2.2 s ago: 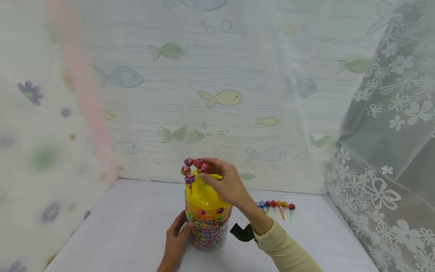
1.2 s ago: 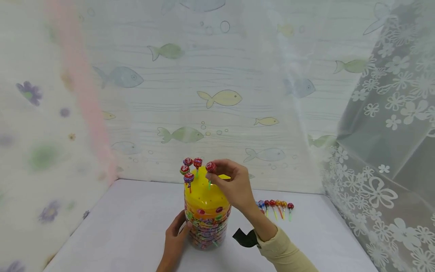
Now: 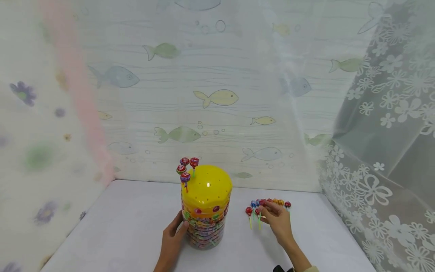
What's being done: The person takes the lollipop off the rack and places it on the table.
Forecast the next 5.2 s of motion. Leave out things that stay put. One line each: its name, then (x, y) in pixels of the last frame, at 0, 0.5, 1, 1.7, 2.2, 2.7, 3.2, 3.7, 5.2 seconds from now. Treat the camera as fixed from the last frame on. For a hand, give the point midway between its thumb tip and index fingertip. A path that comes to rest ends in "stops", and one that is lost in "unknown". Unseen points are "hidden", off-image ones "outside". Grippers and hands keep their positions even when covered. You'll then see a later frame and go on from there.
dark red lollipop with green stick: (262, 203) (272, 211) (267, 213) (264, 212) stops
purple lollipop with red stick: (186, 178) (186, 178) (186, 178) (186, 178) (186, 178) (186, 178) (186, 178) (185, 179) (209, 179)
right hand: (259, 204) (270, 212) (266, 214) (265, 213) (258, 200) (228, 187) (187, 188) (183, 182) (207, 180)

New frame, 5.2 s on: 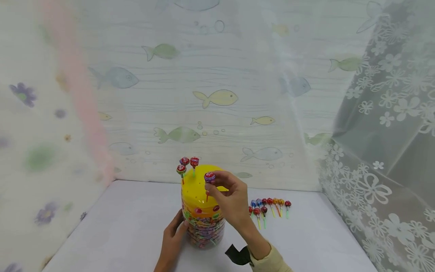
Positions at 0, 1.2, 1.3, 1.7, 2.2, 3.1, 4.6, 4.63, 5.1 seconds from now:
purple lollipop with red stick: (209, 179) (273, 207) (272, 211) (271, 213) (270, 214) hidden hidden hidden hidden
red lollipop with green stick: (194, 162) (194, 162) (194, 162) (194, 162) (194, 162) (194, 162) (195, 156) (196, 155) (217, 161)
right hand: (207, 180) (270, 209) (270, 212) (270, 215) (270, 215) (216, 170) (192, 160) (193, 160) (214, 165)

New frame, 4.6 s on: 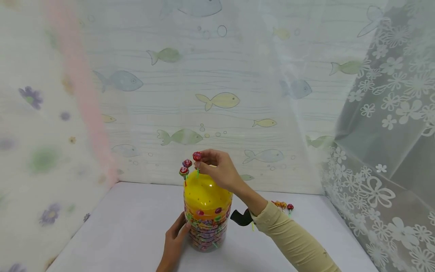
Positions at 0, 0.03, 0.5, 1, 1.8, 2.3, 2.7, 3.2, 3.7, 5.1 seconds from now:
red lollipop with green stick: (197, 158) (198, 157) (219, 163) (258, 184) (281, 214) stops
right hand: (194, 162) (195, 162) (215, 166) (256, 187) (280, 217) (280, 213) (263, 190) (223, 182) (190, 177) (179, 167)

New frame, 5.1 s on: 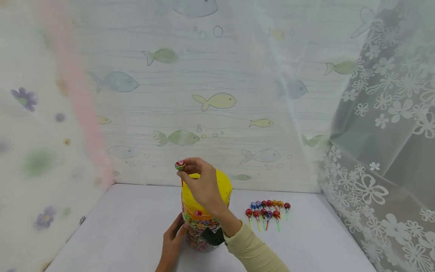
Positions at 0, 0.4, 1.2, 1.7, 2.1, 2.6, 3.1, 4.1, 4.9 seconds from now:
green lollipop with red stick: (180, 166) (184, 169) (222, 181) (258, 199) (279, 206) (286, 211) (285, 216) stops
right hand: (177, 168) (180, 171) (219, 182) (256, 200) (278, 208) (285, 213) (284, 218) (268, 197) (194, 168)

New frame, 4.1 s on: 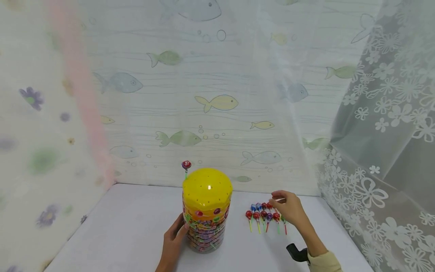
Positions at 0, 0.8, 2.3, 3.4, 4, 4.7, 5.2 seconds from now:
purple lollipop with green stick: (186, 165) (186, 165) (187, 153) (224, 161) (250, 184) (282, 207) (293, 218)
right hand: (268, 198) (195, 167) (186, 157) (221, 163) (247, 185) (281, 209) (292, 220)

